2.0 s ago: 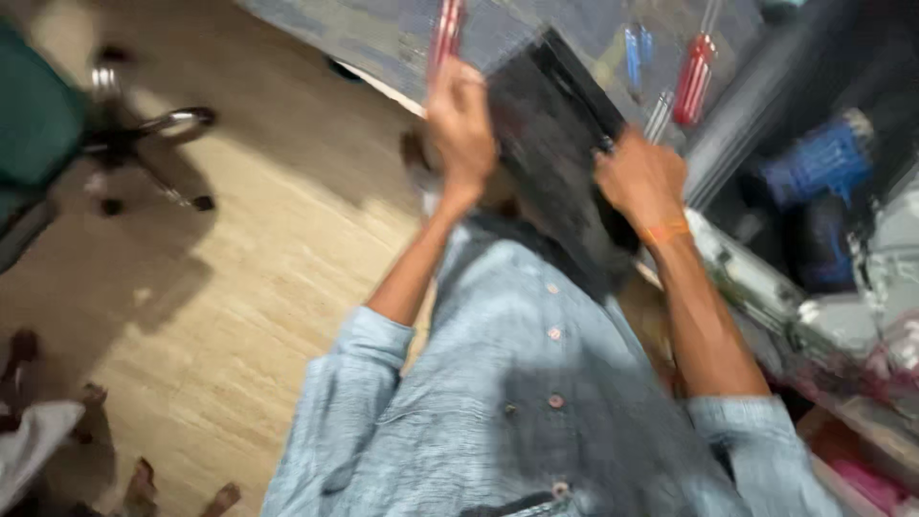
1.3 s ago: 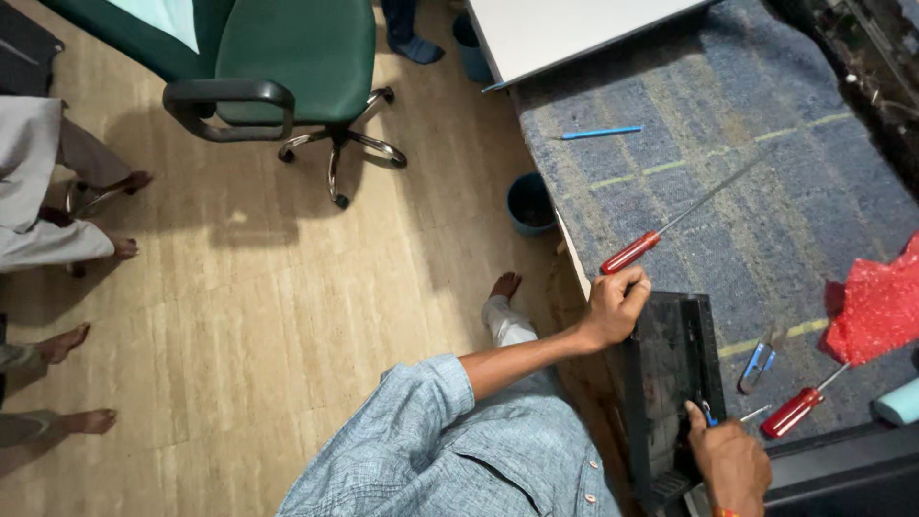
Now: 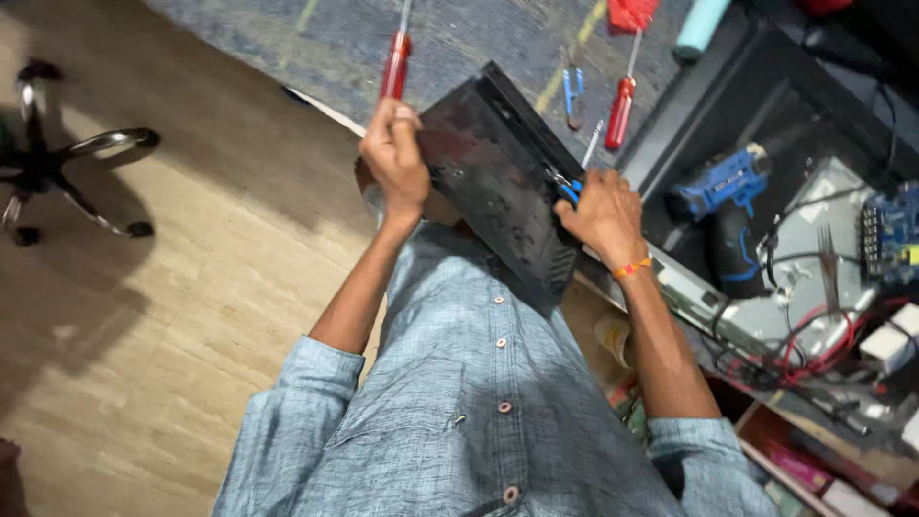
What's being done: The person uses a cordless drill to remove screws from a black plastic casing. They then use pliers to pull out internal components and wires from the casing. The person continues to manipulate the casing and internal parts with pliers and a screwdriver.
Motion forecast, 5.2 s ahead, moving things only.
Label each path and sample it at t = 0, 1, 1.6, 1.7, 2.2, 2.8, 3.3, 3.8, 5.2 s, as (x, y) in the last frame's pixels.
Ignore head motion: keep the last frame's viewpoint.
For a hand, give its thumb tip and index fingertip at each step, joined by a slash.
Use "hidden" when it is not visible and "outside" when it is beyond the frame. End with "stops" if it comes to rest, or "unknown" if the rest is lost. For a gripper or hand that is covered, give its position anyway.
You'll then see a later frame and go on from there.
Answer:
black plastic casing: (500, 184) (502, 174) (501, 173) (501, 175) (497, 169) (499, 172) (501, 170) (494, 164) (504, 168)
blue-handled pliers: (572, 191) (563, 179) (563, 177) (563, 177) (561, 174) (567, 170) (566, 170) hidden (565, 174)
right hand: (563, 207)/(591, 185) (556, 193)/(579, 167) (554, 184)/(580, 180) (554, 184)/(578, 183) (549, 178)/(574, 167) (558, 185)/(580, 162) (558, 182)/(578, 159) (540, 165)/(557, 161) (557, 185)/(567, 161)

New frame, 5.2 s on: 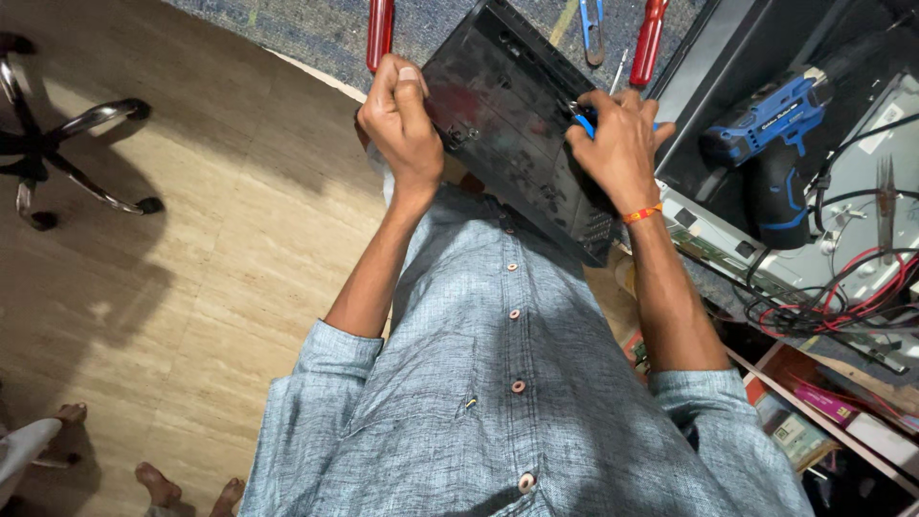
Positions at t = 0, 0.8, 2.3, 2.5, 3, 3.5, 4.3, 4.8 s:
black plastic casing: (517, 126) (514, 131) (524, 120) (530, 116) stops
blue-handled pliers: (583, 122) (573, 119) hidden (573, 97) (586, 100) (569, 96) (587, 107) (580, 97)
left hand: (402, 69)/(417, 95) (401, 73)/(417, 97) (412, 84)/(425, 104) stops
right hand: (575, 135)/(585, 106) (563, 124)/(593, 112) (555, 104)/(571, 96) (565, 110)/(588, 85) (577, 119)/(588, 88) (559, 110)/(578, 96) (576, 129)/(599, 95) (570, 115)/(596, 89)

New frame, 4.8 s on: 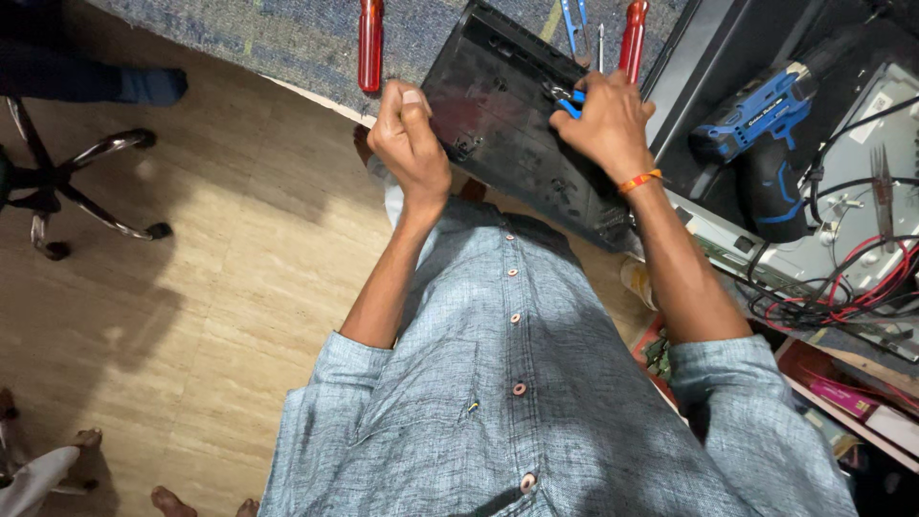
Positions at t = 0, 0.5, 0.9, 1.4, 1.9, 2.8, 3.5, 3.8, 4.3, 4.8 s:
blue-handled pliers: (572, 102) (572, 109) (568, 106) (573, 109) (570, 107) (610, 109) (580, 119) (566, 112) (558, 99) (569, 107)
left hand: (408, 92)/(421, 116) (409, 90)/(422, 112) (411, 88)/(424, 114) (408, 79)/(421, 102) (414, 78)/(425, 106) (408, 72)/(424, 97) (408, 70)/(423, 95) (408, 70)/(422, 98) (420, 76)/(430, 102) (417, 69)/(430, 93)
right hand: (563, 120)/(587, 93) (562, 124)/(593, 100) (558, 119)/(590, 101) (558, 126)/(587, 98) (561, 117)/(585, 91) (614, 106)/(605, 84) (568, 136)/(584, 106) (556, 127)/(574, 97) (553, 109)/(572, 98) (557, 122)/(574, 93)

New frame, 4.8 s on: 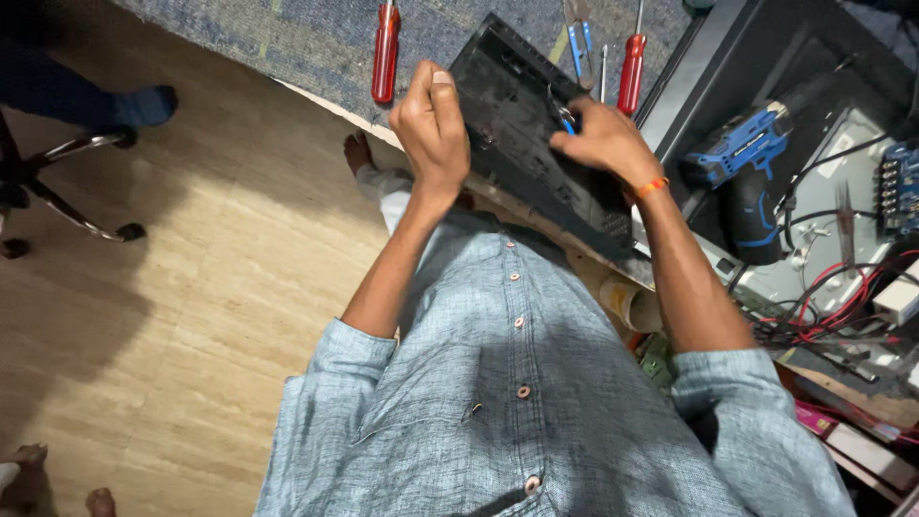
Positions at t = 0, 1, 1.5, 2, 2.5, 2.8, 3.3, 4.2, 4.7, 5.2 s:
blue-handled pliers: (569, 122) (571, 122) (570, 120) (566, 106) (559, 96) (592, 115) (586, 95) (577, 90) (570, 96) (562, 85)
left hand: (436, 72)/(445, 96) (439, 64)/(445, 95) (439, 65)/(446, 91) (444, 63)/(448, 93) (442, 60)/(447, 85) (441, 43)/(440, 73) (434, 23)/(441, 39) (426, 25)/(438, 43) (437, 20)/(438, 45) (440, 24)/(441, 52)
right hand: (557, 136)/(573, 110) (564, 139)/(577, 115) (564, 136)/(576, 113) (555, 116)/(575, 106) (552, 116)/(576, 107) (587, 141)/(586, 103) (587, 126)/(573, 95) (581, 120)/(559, 96) (580, 112)/(558, 78) (567, 96)/(557, 85)

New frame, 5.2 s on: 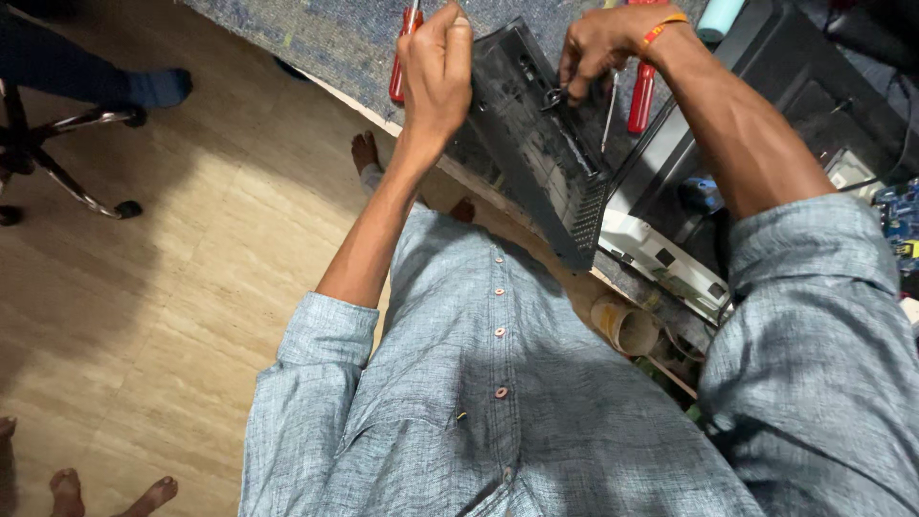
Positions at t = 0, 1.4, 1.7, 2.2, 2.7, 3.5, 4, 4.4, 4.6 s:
black plastic casing: (537, 141) (533, 141) (533, 141) (531, 143) (535, 150) (544, 161) stops
blue-handled pliers: (572, 90) (579, 45) (612, 75) (642, 129) (578, 157) (581, 160) (574, 151) stops
left hand: (457, 17)/(456, 46) (466, 19)/(462, 49) (463, 18)/(460, 47) (449, 20)/(447, 53) (455, 57)/(456, 83) (468, 81)/(468, 103) (463, 79)/(465, 104) stops
right hand: (576, 101)/(567, 91) (565, 66)/(563, 45) (599, 58)/(599, 51) (674, 126)/(639, 103) (565, 168)/(585, 147) (568, 170)/(579, 146) (565, 164)/(600, 133) (571, 167)/(594, 162) (572, 165)/(594, 157)

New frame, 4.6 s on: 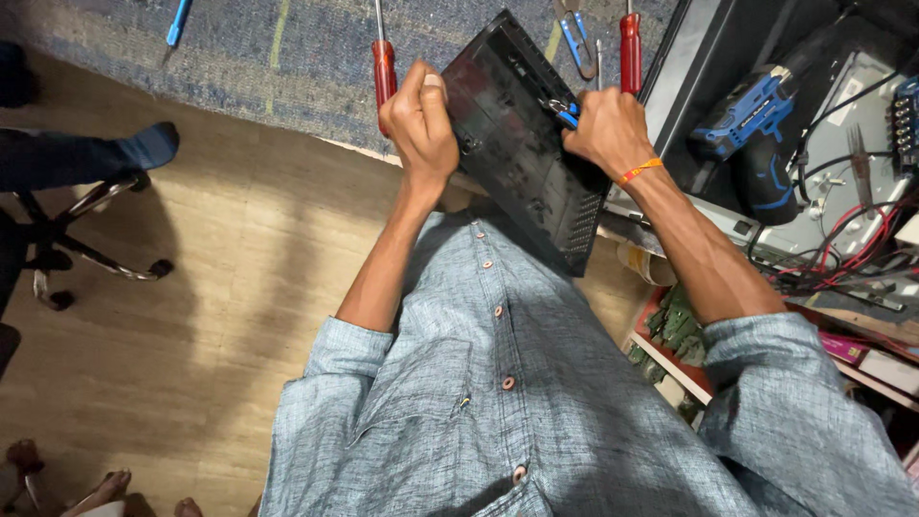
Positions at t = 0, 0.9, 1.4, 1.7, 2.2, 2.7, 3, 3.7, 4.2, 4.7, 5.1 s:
black plastic casing: (523, 139) (521, 141) (523, 139) (526, 140) (529, 146) (532, 146) (528, 146) (542, 137) (545, 147) (540, 143) (540, 140)
blue-handled pliers: (569, 113) (567, 119) (548, 114) (567, 126) (565, 121) (565, 122) (561, 120) (561, 115) (678, 92) (570, 122) (572, 120)
left hand: (425, 79)/(435, 100) (426, 86)/(434, 110) (435, 87)/(443, 104) (433, 88)/(440, 108) (432, 89)/(441, 112) (434, 92)/(443, 113) (433, 90)/(442, 110) (446, 112)/(455, 127) stops
right hand: (566, 131)/(587, 117) (558, 140)/(588, 124) (546, 134)/(568, 126) (552, 147)/(583, 123) (552, 138)/(587, 104) (548, 138)/(581, 103) (550, 129)/(582, 105) (550, 132)/(580, 120) (683, 102)/(648, 66) (559, 137)/(578, 111) (563, 138)/(583, 108)

